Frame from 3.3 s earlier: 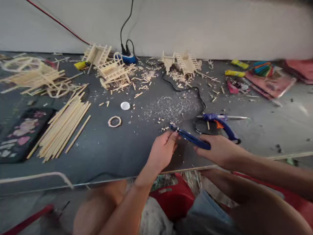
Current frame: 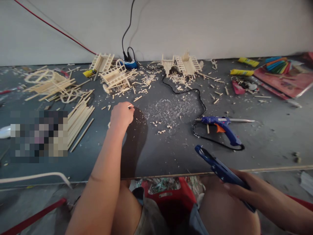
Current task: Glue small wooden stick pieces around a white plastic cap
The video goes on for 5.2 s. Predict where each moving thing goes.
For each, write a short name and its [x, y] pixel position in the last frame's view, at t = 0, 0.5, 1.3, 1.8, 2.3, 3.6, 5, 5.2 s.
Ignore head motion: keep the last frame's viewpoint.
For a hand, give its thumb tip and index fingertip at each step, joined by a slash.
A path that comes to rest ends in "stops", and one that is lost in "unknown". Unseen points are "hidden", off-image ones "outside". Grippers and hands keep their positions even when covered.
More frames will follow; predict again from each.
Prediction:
blue-handled cutting shears: [221, 171] [221, 169] [205, 152] [188, 148] [181, 149] [183, 141] [185, 147] [185, 146]
short wooden stick: hidden hidden [170, 139] [165, 139] [163, 141] [165, 138] [167, 140] [168, 139]
left hand: [133, 110]/[134, 108] [155, 121]/[155, 123] [172, 142]/[173, 144] [166, 143]/[170, 147] [164, 145]/[168, 152] [165, 139]/[167, 146] [169, 142]/[170, 148] [168, 142]/[170, 147]
right hand: [223, 179]/[220, 182] [222, 181]/[223, 188] [203, 167]/[204, 167] [188, 160]/[190, 152] [183, 160]/[189, 161] [185, 151]/[194, 161] [189, 156]/[196, 158] [190, 155]/[196, 158]

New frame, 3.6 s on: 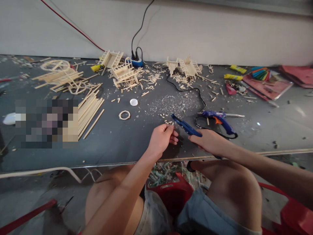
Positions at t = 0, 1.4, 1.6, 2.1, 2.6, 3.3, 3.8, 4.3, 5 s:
blue-handled cutting shears: [188, 128] [190, 133] [190, 133] [186, 130] [186, 130] [238, 95] [245, 99] [246, 100] [248, 101]
left hand: [173, 126]/[176, 131] [177, 128]/[178, 133] [177, 128]/[178, 132] [171, 125]/[174, 129] [172, 125]/[175, 129] [144, 108]/[143, 111] [123, 96]/[121, 92] [124, 93]/[124, 93] [162, 118]/[163, 120]
right hand: [190, 137]/[197, 145] [194, 140]/[199, 143] [194, 140]/[199, 143] [189, 137]/[194, 141] [191, 137]/[196, 141] [231, 103]/[239, 107] [239, 106]/[251, 109] unknown

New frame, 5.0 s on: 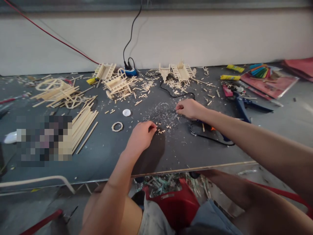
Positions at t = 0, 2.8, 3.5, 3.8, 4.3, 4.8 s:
blue-handled cutting shears: [245, 106] [270, 90] [185, 128] [177, 132] [174, 136] [175, 143]
short wooden stick: hidden [157, 117] [162, 122] [159, 123] [161, 126] [161, 132]
left hand: [155, 129]/[157, 131] [159, 119]/[160, 120] [161, 124]/[162, 124] [161, 125]/[161, 126] [161, 129]/[161, 131] [162, 134]/[165, 143]
right hand: [178, 111]/[176, 112] [260, 98]/[266, 98] [189, 140]/[184, 126] [181, 143]/[178, 129] [181, 146]/[181, 137] [180, 153]/[180, 145]

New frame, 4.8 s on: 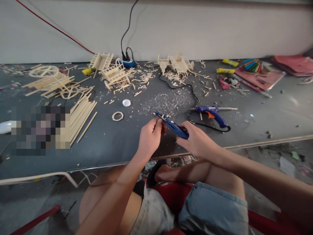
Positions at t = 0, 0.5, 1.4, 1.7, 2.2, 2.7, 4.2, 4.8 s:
blue-handled cutting shears: [175, 128] [174, 126] [175, 126] [177, 127] [218, 104] [244, 99] stops
short wooden stick: [162, 118] [162, 118] [163, 121] [165, 122] [140, 110] [135, 102] stops
tiny wooden stick piece: hidden hidden hidden hidden hidden hidden [179, 89] [180, 113]
left hand: [162, 119]/[166, 128] [163, 120]/[165, 129] [165, 121]/[167, 132] [167, 123]/[168, 134] [143, 111]/[141, 117] [138, 104]/[135, 109] [163, 104]/[164, 103] [180, 115]/[181, 114]
right hand: [179, 138]/[179, 131] [177, 135]/[182, 136] [178, 135]/[186, 142] [180, 136]/[186, 143] [212, 108]/[218, 115] [235, 102]/[250, 101] [179, 94]/[179, 95] [181, 115]/[184, 107]

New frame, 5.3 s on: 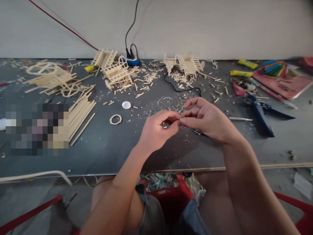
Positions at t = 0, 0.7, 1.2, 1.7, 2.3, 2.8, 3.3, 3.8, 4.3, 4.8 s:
white plastic cap: [126, 105] [126, 105] [126, 105] [126, 105] [126, 105] [126, 105] [126, 105] [123, 98] [121, 101] [118, 104]
tiny wooden stick piece: [179, 121] [175, 120] [174, 124] [173, 125] [192, 111] [195, 110] [198, 108] [200, 108] [207, 108] [216, 105]
left hand: [178, 122]/[182, 121] [171, 124]/[174, 124] [134, 110]/[134, 113] [154, 120]/[157, 118] [145, 115]/[145, 114] [135, 105]/[136, 106] [128, 94]/[120, 87] [124, 101]/[124, 96] [123, 102]/[123, 100] [122, 107]/[118, 102]
right hand: [181, 120]/[185, 108] [176, 121]/[177, 116] [174, 123]/[174, 124] [174, 128]/[174, 126] [193, 110]/[192, 114] [197, 109]/[195, 113] [201, 105]/[198, 110] [203, 106]/[200, 110] [210, 106]/[207, 110] [219, 105]/[217, 107]

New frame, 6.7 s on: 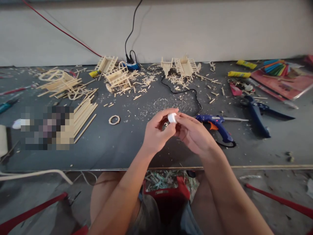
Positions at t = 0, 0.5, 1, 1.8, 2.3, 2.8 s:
white plastic cap: [172, 117] [166, 125] [166, 124] [171, 119] stops
left hand: [174, 125]/[177, 113] [167, 130]/[173, 120] [167, 127]/[172, 119] [166, 123]/[169, 120] [163, 124]/[165, 122] [168, 122]/[168, 117]
right hand: [174, 117]/[171, 118] [167, 122]/[164, 125] [167, 122]/[164, 125] [170, 118]/[170, 119] [168, 122]/[170, 119] [168, 126]/[168, 121]

